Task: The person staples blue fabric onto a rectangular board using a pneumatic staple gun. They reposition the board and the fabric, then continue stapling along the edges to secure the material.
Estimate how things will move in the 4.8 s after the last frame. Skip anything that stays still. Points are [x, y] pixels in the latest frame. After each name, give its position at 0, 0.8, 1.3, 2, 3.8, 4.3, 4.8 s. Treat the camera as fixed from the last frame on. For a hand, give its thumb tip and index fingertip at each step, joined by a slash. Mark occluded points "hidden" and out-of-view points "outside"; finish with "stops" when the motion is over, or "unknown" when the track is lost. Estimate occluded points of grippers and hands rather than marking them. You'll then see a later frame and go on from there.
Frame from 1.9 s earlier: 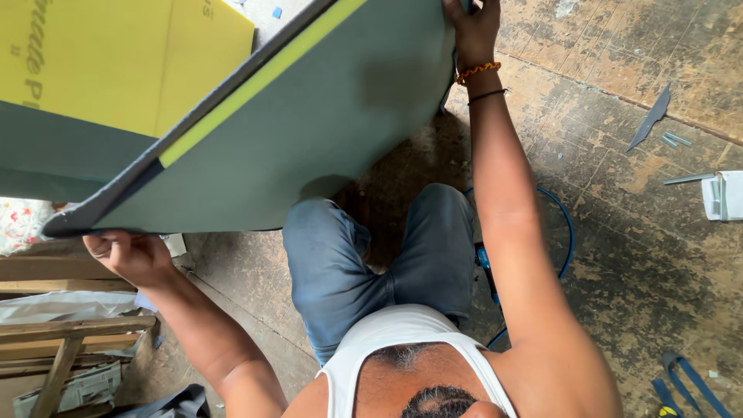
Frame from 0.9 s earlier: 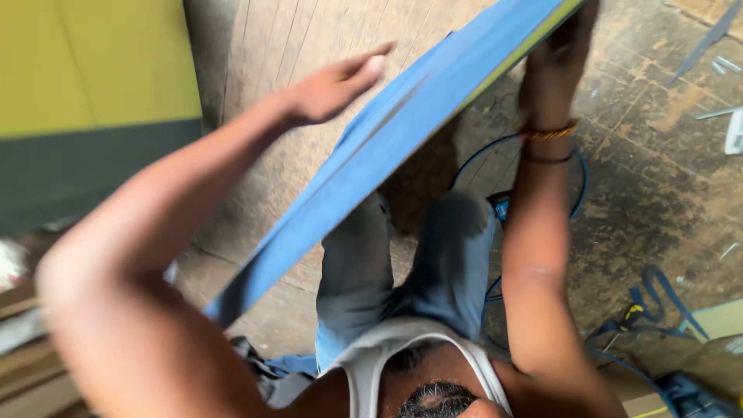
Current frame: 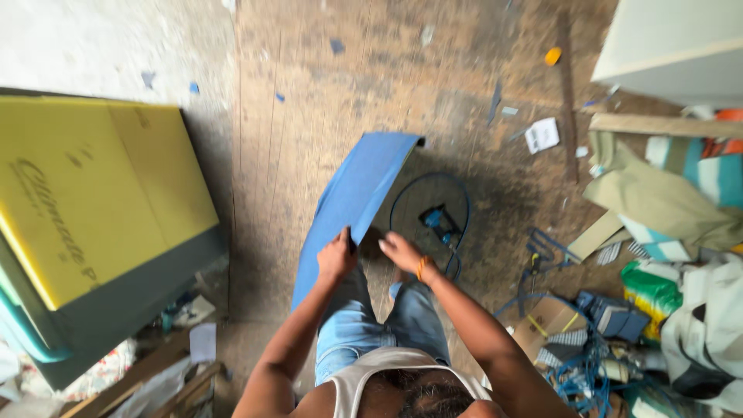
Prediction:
foam-padded board covered in blue fabric: [352, 203] [352, 207] [367, 211] [313, 130] outside outside outside
left hand: [357, 240]/[351, 217] [341, 240]/[330, 222] [377, 218]/[364, 209] [307, 189]/[298, 178] outside outside outside
right hand: [366, 235]/[379, 237] [457, 312]/[465, 320] [514, 293]/[516, 285] [484, 116]/[487, 117] outside unknown

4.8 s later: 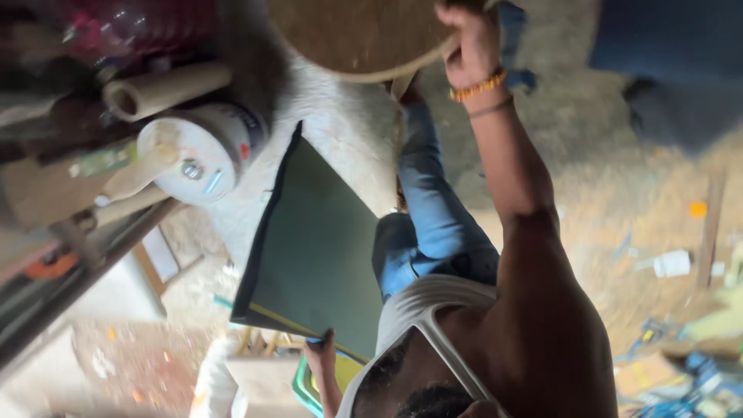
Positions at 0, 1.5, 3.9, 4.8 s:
foam-padded board covered in blue fabric: [311, 250] [406, 341] [429, 336] [433, 338]
round wooden stool: [366, 29] [562, 347] [617, 376] [617, 376]
left hand: [332, 321]/[317, 319] [382, 395]/[368, 384] [429, 415]/[422, 410] [426, 399]/[417, 392]
right hand: [464, 31]/[473, 12] [584, 391]/[589, 386] [548, 332]/[558, 334] [623, 365]/[620, 365]

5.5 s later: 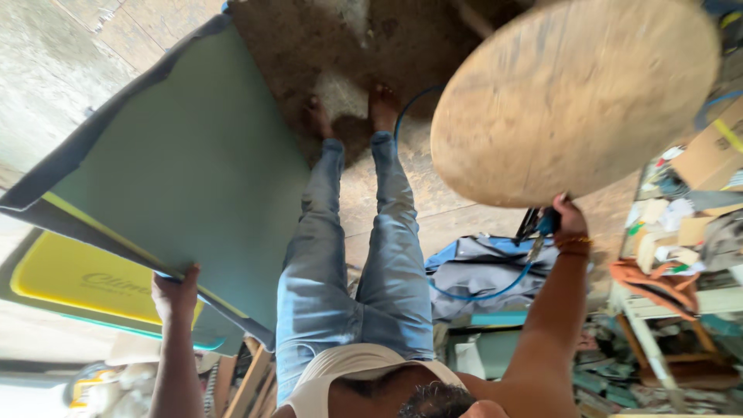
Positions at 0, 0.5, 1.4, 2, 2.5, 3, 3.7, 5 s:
foam-padded board covered in blue fabric: [180, 174] [196, 187] [238, 215] [274, 209] [294, 185] [249, 187] [236, 202] [234, 212]
blue pneumatic staple gun: [542, 222] outside outside outside outside [119, 104] [121, 132] [73, 169]
left hand: [197, 267]/[176, 264] [216, 259]/[200, 256] [255, 272]/[230, 256] [312, 257]/[278, 249] [314, 209]/[286, 210] [347, 225]/[296, 216] [120, 180]/[92, 135] [107, 180]/[77, 130]
right hand: [556, 182]/[551, 185] [702, 294]/[704, 276] outside outside outside/[192, 0] [192, 129]/[129, 128] [140, 164]/[92, 160] [42, 205]/[116, 167]

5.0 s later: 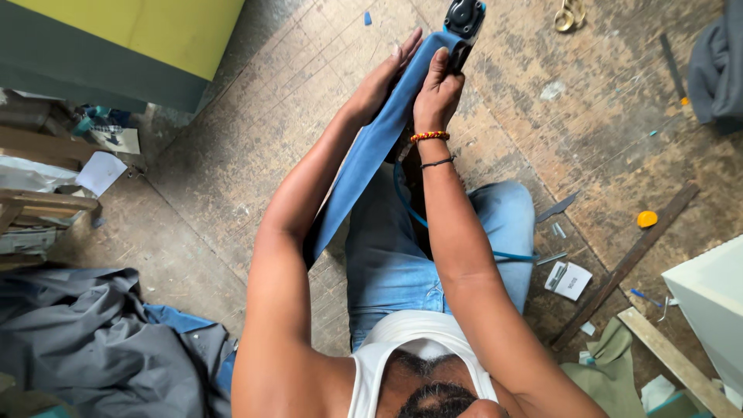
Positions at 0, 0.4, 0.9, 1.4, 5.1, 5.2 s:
foam-padded board covered in blue fabric: [377, 139] [374, 129] [362, 138] [365, 133] [361, 183] [359, 177]
blue pneumatic staple gun: [462, 28] [456, 28] [436, 50] [408, 105] [413, 66] [410, 67]
left hand: [418, 31]/[440, 5] [421, 25]/outside [411, 54]/[420, 21] [404, 83]/[409, 35] [388, 36]/[400, 28] [383, 40]/[396, 31]
right hand: outside/[432, 45] outside/[430, 22] [432, 9]/[414, 28] [437, 15]/[418, 32] [391, 27]/[362, 69] [390, 27]/[362, 74]

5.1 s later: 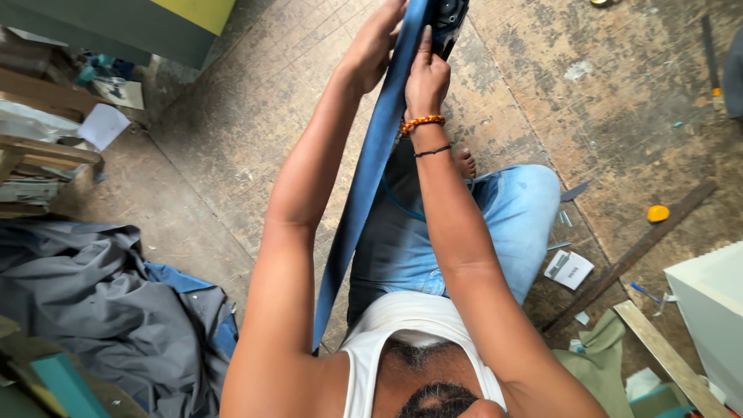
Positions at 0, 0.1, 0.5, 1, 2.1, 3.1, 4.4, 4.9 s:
foam-padded board covered in blue fabric: [377, 151] [375, 144] [368, 150] [368, 147] [351, 150] [351, 151] [347, 177] [341, 194]
blue pneumatic staple gun: [448, 19] [445, 19] [441, 25] [444, 25] [475, 67] [453, 71] [411, 70] [410, 78]
left hand: outside outside [415, 7]/outside [426, 23]/outside [366, 48]/[364, 29] [387, 50]/[367, 30] unknown
right hand: outside/[390, 20] outside/[389, 25] outside/[397, 21] outside/[400, 16] [449, 64]/[457, 59] [432, 67]/[450, 57] [384, 26]/[377, 67] [363, 40]/[364, 62]

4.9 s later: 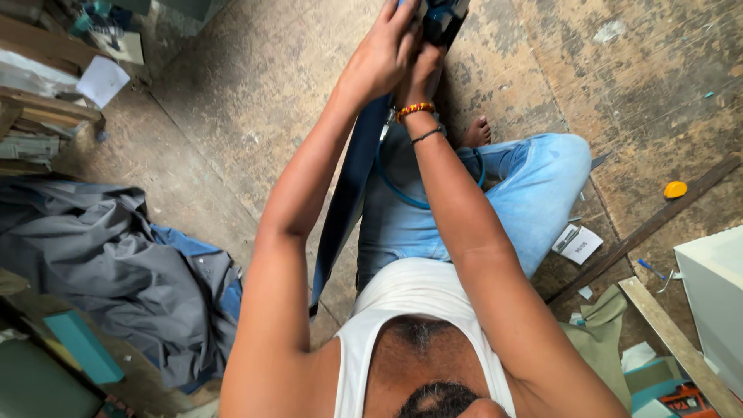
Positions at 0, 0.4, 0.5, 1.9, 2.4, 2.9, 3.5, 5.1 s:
foam-padded board covered in blue fabric: [360, 151] [358, 132] [353, 133] [339, 142] [354, 111] [374, 70] [363, 78] hidden
blue pneumatic staple gun: [443, 20] hidden hidden [419, 44] outside outside outside hidden
left hand: [427, 21]/outside [386, 24]/outside [380, 23]/outside [359, 47]/[360, 9] unknown

